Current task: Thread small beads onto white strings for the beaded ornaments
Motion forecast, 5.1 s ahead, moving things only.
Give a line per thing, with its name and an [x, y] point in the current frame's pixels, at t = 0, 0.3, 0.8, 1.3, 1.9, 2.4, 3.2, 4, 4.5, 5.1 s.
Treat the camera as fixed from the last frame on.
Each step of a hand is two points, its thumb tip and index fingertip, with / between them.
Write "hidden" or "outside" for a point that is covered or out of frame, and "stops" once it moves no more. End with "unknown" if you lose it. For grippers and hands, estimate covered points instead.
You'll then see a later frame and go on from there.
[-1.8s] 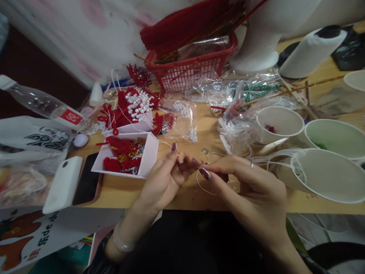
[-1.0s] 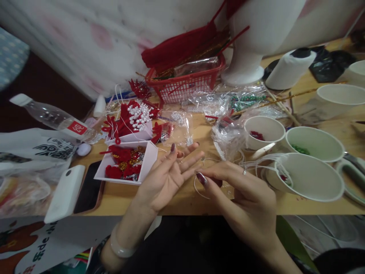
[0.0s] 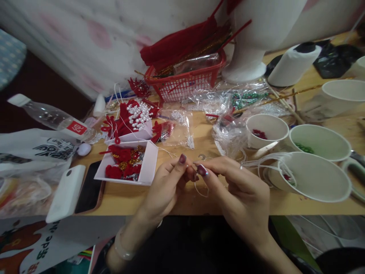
thin white string: [195, 177] [194, 177] [192, 178] [192, 176] [194, 174] [195, 175] [194, 176] [192, 175] [188, 176] [186, 177]
left hand: [188, 153]/[192, 172] [187, 157]/[191, 182] [186, 159]/[190, 182] [189, 159]/[194, 182] [190, 161]/[198, 179] [192, 162]/[198, 179] [190, 158]/[192, 178] [191, 162]/[187, 183] [185, 160]/[183, 184] [184, 161]/[181, 186]
right hand: [202, 170]/[194, 169] [200, 172]/[194, 179] [199, 176]/[192, 179] [198, 176]/[192, 174] [199, 171]/[193, 173] [203, 176]/[193, 171] [199, 175]/[192, 171] [197, 177]/[193, 179] [194, 179]/[190, 180] [192, 181]/[187, 182]

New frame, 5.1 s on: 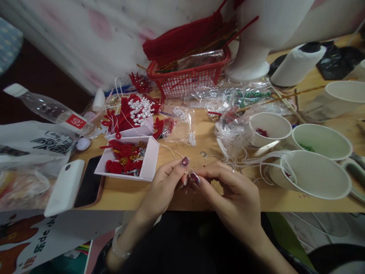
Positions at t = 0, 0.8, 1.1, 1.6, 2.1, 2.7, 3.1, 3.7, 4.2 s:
left hand: [188, 157]/[184, 182] [190, 157]/[189, 179] [192, 158]/[193, 182] [188, 158]/[190, 180] [186, 157]/[189, 179] [187, 157]/[187, 181] [191, 167]/[187, 187] [191, 174]/[187, 192] [193, 179]/[186, 197]
right hand: [195, 177]/[190, 177] [199, 176]/[192, 174] [200, 175]/[192, 174] [199, 177]/[189, 171] [198, 176]/[190, 171] [197, 171]/[190, 168] [201, 174]/[195, 172] [202, 178]/[195, 177] [199, 182]/[193, 179]

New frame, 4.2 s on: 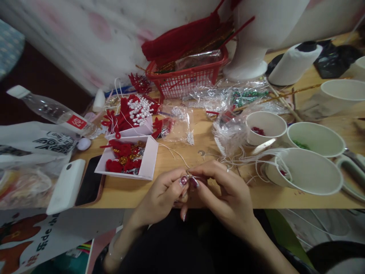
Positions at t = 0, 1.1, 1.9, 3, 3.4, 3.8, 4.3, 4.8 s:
thin white string: [189, 175] [190, 173] [189, 168] [183, 165] [183, 165] [185, 166] [186, 167] [186, 169]
left hand: [189, 177]/[183, 194] [190, 176]/[184, 193] [181, 168]/[176, 184] [184, 155]/[185, 167] [185, 154]/[186, 167] [187, 160]/[187, 166] [188, 163]/[185, 166] [188, 171]/[185, 174]
right hand: [196, 179]/[189, 176] [196, 177]/[191, 178] [206, 168]/[201, 160] [187, 173]/[184, 179] [188, 172]/[186, 178] [189, 172]/[186, 176] [190, 174]/[184, 176] [189, 177]/[182, 176]

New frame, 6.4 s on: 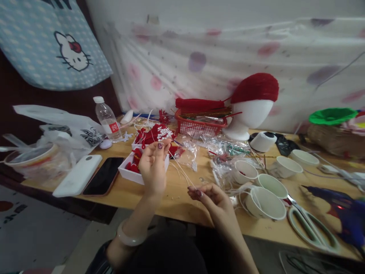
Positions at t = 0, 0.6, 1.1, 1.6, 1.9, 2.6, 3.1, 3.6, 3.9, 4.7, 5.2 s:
thin white string: [181, 170] [187, 173] [207, 179] [199, 179] [200, 182] [202, 186] [201, 184] [201, 184] [202, 183] [198, 174] [196, 172]
crumpled clear plastic bag: [224, 169] [224, 169] [224, 169] [224, 169] [224, 169] [221, 166] [204, 167] stops
small clear bag of beads: [187, 154] [187, 154] [187, 154] [187, 154] [194, 154] [198, 149] [194, 155] [185, 154] [181, 151] stops
left hand: [161, 143]/[162, 145] [169, 145]/[168, 148] [213, 180]/[211, 185] [184, 151]/[188, 150] [197, 156]/[199, 157] [213, 171]/[212, 170] [201, 158]/[195, 159] [191, 148]/[188, 150] [194, 135]/[192, 136] [202, 165]/[197, 169] [199, 164]/[196, 170]
right hand: [198, 190]/[198, 193] [207, 190]/[198, 186] [208, 190]/[205, 186] [207, 191]/[204, 196] [207, 192]/[203, 197] [205, 193]/[204, 198] [205, 193]/[203, 199] [205, 193]/[202, 198] [208, 191]/[204, 193] [200, 182]/[198, 179] [197, 180]/[195, 177]

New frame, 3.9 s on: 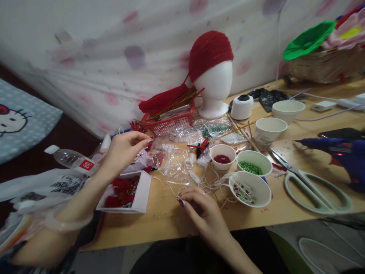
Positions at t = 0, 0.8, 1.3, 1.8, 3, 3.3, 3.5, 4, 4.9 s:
thin white string: [175, 194] [165, 188] [166, 184] [166, 185] [166, 185] [166, 186] [167, 186] [167, 187] [175, 191]
left hand: [152, 144]/[152, 145] [162, 179]/[165, 182] [164, 175]/[168, 180] [163, 178]/[164, 181] [164, 185]/[162, 186] [163, 186]/[161, 186] [164, 186]/[161, 187] [164, 186]/[162, 187] [177, 192]/[174, 194]
right hand: [184, 200]/[179, 205] [171, 194]/[165, 195] [172, 191]/[166, 190] [171, 192]/[165, 189] [169, 194]/[163, 189] [168, 196]/[162, 191] [169, 196]/[163, 192] [169, 196]/[164, 193] [176, 185]/[171, 188]

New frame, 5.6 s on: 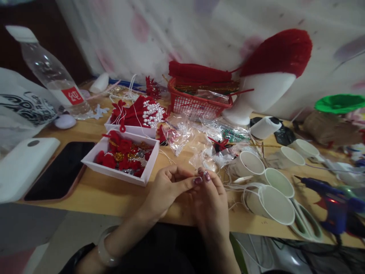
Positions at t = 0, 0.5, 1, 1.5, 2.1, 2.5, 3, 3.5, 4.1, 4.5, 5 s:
thin white string: [202, 176] [202, 178] [200, 178] [201, 179] [203, 183] [205, 183] [204, 182] [260, 187] [215, 183] [208, 174] [195, 174]
left hand: [204, 179]/[192, 178] [200, 182]/[192, 180] [202, 184]/[190, 179] [198, 179]/[190, 179] [202, 184]/[194, 183] [203, 185]/[194, 183] [201, 183]/[203, 191] [189, 174]/[188, 175] [197, 169]/[190, 169] [206, 171]/[197, 170] [199, 168]/[188, 165]
right hand: [205, 174]/[201, 175] [205, 180]/[203, 179] [200, 183]/[203, 179] [204, 180]/[201, 176] [209, 181]/[201, 186] [212, 180]/[206, 189] [209, 181]/[205, 192] outside/[356, 202] [250, 169]/[241, 166] [215, 171]/[210, 168] [200, 178]/[197, 179]

